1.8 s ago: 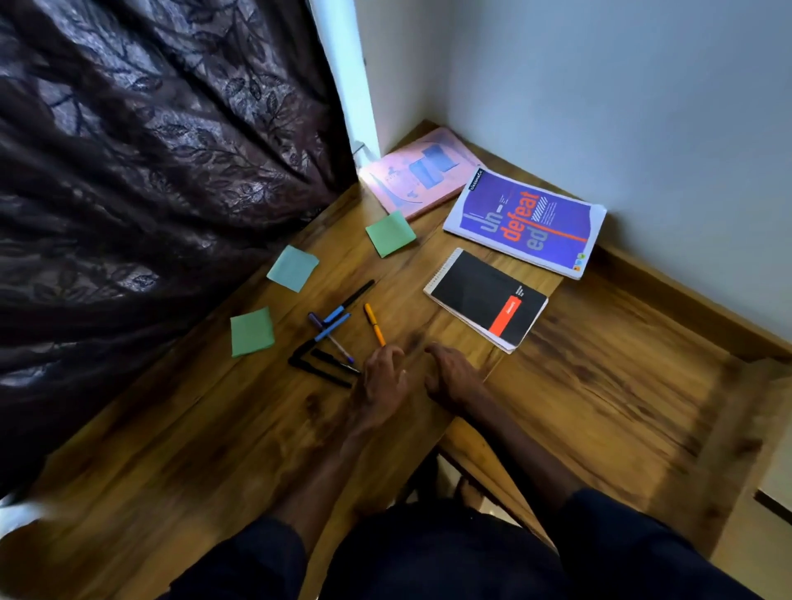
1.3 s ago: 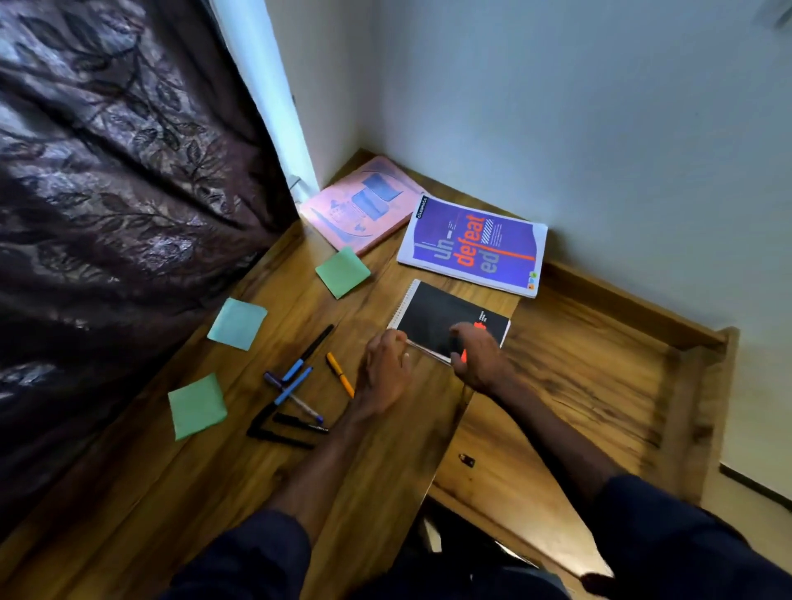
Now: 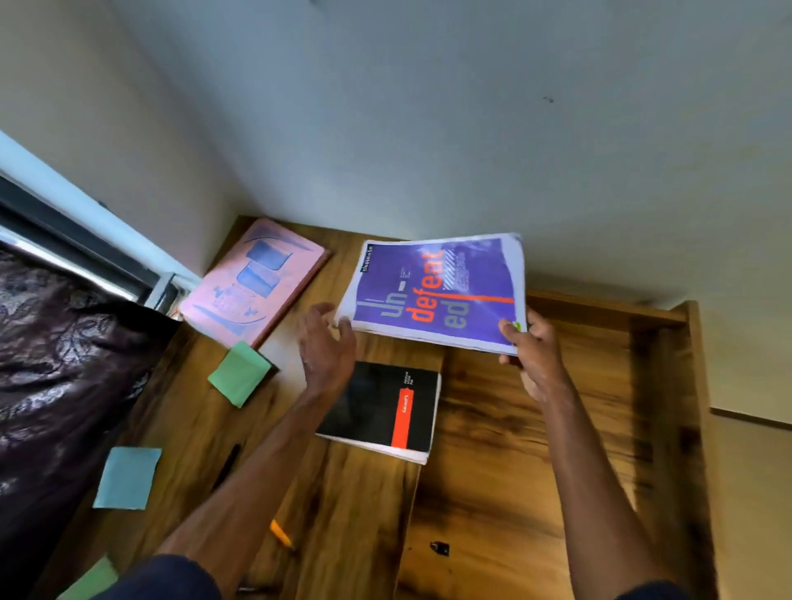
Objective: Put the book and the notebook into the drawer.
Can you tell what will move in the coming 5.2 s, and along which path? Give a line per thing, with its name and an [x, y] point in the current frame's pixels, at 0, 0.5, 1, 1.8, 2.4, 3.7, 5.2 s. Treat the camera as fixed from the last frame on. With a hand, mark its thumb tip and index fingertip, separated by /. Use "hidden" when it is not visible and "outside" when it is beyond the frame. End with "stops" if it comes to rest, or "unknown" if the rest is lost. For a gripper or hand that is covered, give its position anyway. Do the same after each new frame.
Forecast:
purple book: [436, 293] [560, 361] [522, 362] [522, 357] [531, 357] stops
pink book: [254, 283] [254, 283] [254, 283] [254, 283] [254, 283] [254, 283] [268, 299]
left hand: [343, 316]/[331, 305] [491, 394]/[505, 377] [495, 424]/[488, 396] [492, 431]/[486, 392] [476, 388]/[486, 363] [239, 395]/[242, 391] [245, 364]/[234, 348]
right hand: [501, 321]/[502, 309] [619, 398]/[622, 384] [575, 405]/[594, 384] [556, 417]/[573, 385] [514, 369]/[510, 358] [272, 359]/[273, 352] [276, 312]/[284, 302]

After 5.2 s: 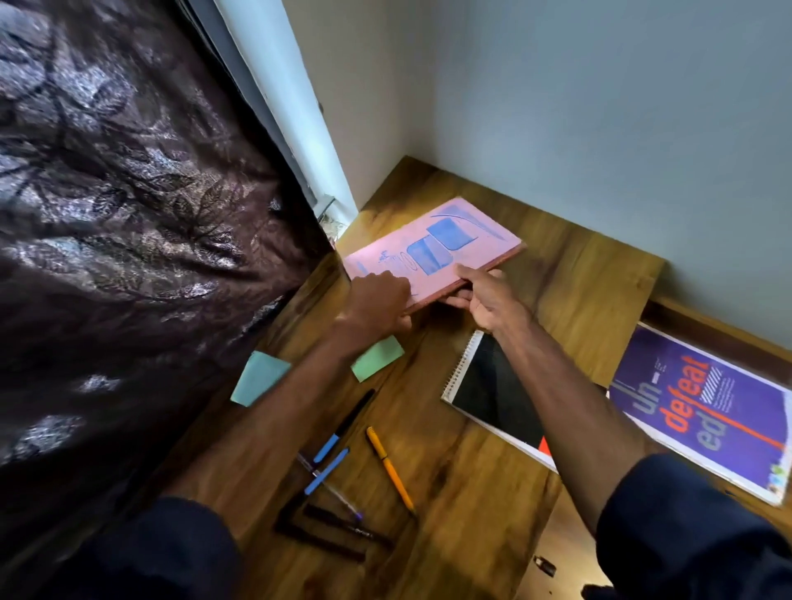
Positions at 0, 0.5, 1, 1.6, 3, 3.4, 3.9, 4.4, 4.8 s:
pink book: [433, 252] [552, 275] [756, 392] [749, 417] [694, 408] stops
black spiral notebook: [501, 396] [501, 396] [501, 396] [501, 396] [501, 396] [501, 396] [523, 404] [550, 439] [633, 457]
left hand: [411, 314]/[400, 294] [466, 322]/[451, 312] [668, 414]/[662, 386] [694, 490]/[679, 443] [679, 480]/[680, 441] [606, 438]/[621, 422] [488, 407]/[465, 371] [483, 438]/[476, 416] [559, 458]/[554, 441]
right hand: [452, 270]/[456, 261] [570, 321]/[581, 307] [775, 456]/[780, 444] [766, 457]/[765, 460] [708, 481]/[685, 473] [639, 431]/[622, 439] [577, 451]/[578, 464] [630, 494]/[629, 471] [728, 542]/[731, 517]

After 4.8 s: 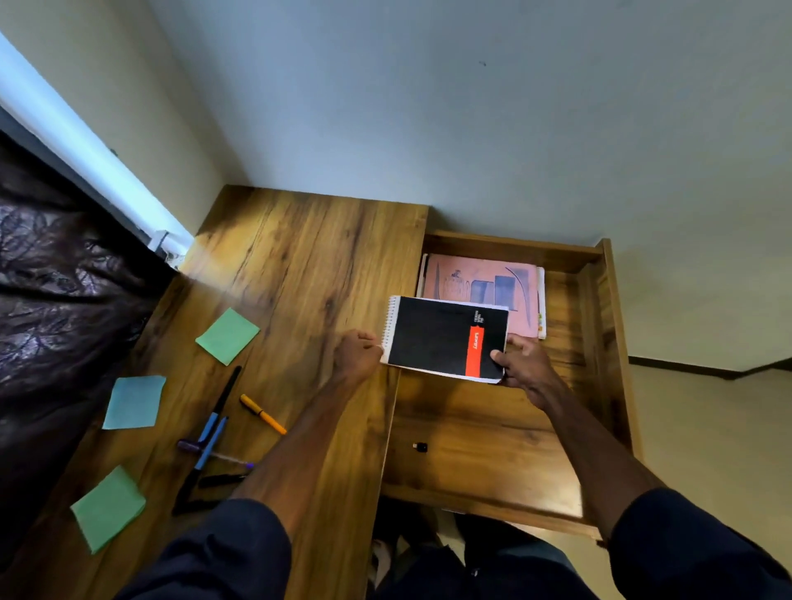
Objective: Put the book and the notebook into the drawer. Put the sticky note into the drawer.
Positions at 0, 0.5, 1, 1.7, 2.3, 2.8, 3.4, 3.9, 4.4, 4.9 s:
black spiral notebook: [445, 339] [486, 369] [469, 367] [468, 365] stops
blue sticky note pad: [134, 402] [134, 402] [134, 402] [134, 402] [134, 402] [134, 402] [134, 402] [134, 402] [136, 396] [149, 397]
left hand: [380, 349]/[376, 340] [448, 371]/[445, 361] [446, 364]/[441, 358] [453, 372]/[450, 362] [354, 348]/[355, 332] [293, 391]/[295, 379] [243, 418]/[241, 410] [166, 422]/[158, 413] [131, 415]/[82, 422] [139, 415]/[104, 417]
right hand: [492, 355]/[493, 342] [526, 384]/[524, 371] [503, 380]/[506, 379] [500, 390]/[508, 376] [385, 338]/[380, 323] [325, 385]/[317, 370] [293, 394]/[288, 378] [221, 359]/[221, 347] [211, 352]/[233, 316] [224, 334]/[226, 328]

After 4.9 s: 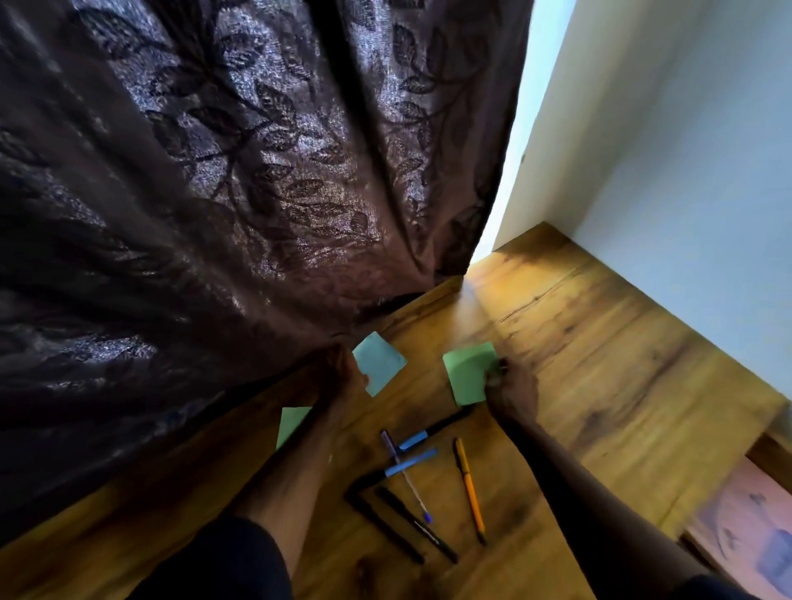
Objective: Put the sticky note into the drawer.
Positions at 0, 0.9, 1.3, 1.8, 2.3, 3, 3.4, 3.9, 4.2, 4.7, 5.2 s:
green sticky note pad: [470, 372] [614, 517] outside outside outside outside outside stops
blue sticky note pad: [377, 362] [534, 473] outside outside outside outside outside outside outside outside outside
left hand: [367, 375]/[342, 353] [524, 526]/[504, 505] outside outside outside outside outside outside outside outside outside
right hand: [490, 374]/[489, 366] [630, 572]/[626, 553] outside outside outside outside outside outside outside outside outside

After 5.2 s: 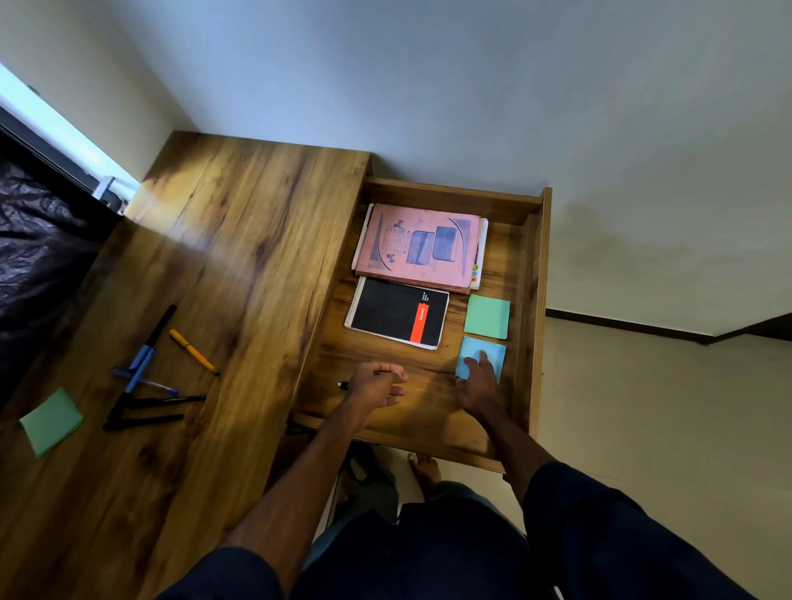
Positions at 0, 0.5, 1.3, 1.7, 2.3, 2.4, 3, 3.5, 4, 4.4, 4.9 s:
green sticky note pad: [51, 422] [51, 422] [51, 422] [52, 417] [55, 409] [51, 395] [282, 338] [440, 393] [464, 407] [465, 400] [471, 408]
left hand: [400, 375]/[401, 371] [372, 355]/[375, 351] [93, 416]/[95, 417] unknown
right hand: [456, 381]/[467, 361] [416, 330]/[407, 328] [136, 392]/[136, 396] [108, 405]/[95, 410] [133, 399]/[112, 411] [128, 396]/[119, 405] [289, 338]/[290, 343] [453, 398]/[458, 402] [464, 412]/[485, 400] [443, 424]/[451, 396] [451, 434]/[461, 399]

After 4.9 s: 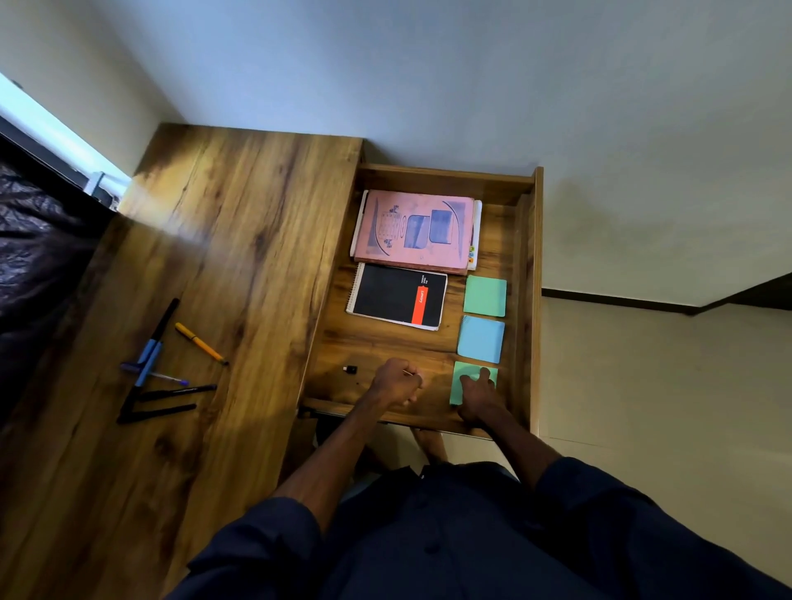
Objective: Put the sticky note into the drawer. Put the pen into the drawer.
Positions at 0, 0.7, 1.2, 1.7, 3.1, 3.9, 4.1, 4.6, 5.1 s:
left hand: [420, 376]/[420, 379] [367, 352]/[373, 354] [150, 418]/[150, 412] [127, 438]/[122, 429] [270, 364]/[275, 357] [224, 368]/[230, 357] [184, 375]/[188, 366] [115, 390]/[117, 381] [127, 385]/[117, 380]
right hand: [456, 409]/[463, 376] [384, 344]/[376, 340] [232, 385]/[220, 388] [221, 398]/[206, 401] [346, 378]/[345, 384] [270, 361]/[270, 354] [208, 364]/[207, 362] [176, 343]/[180, 335] [188, 346]/[192, 337]

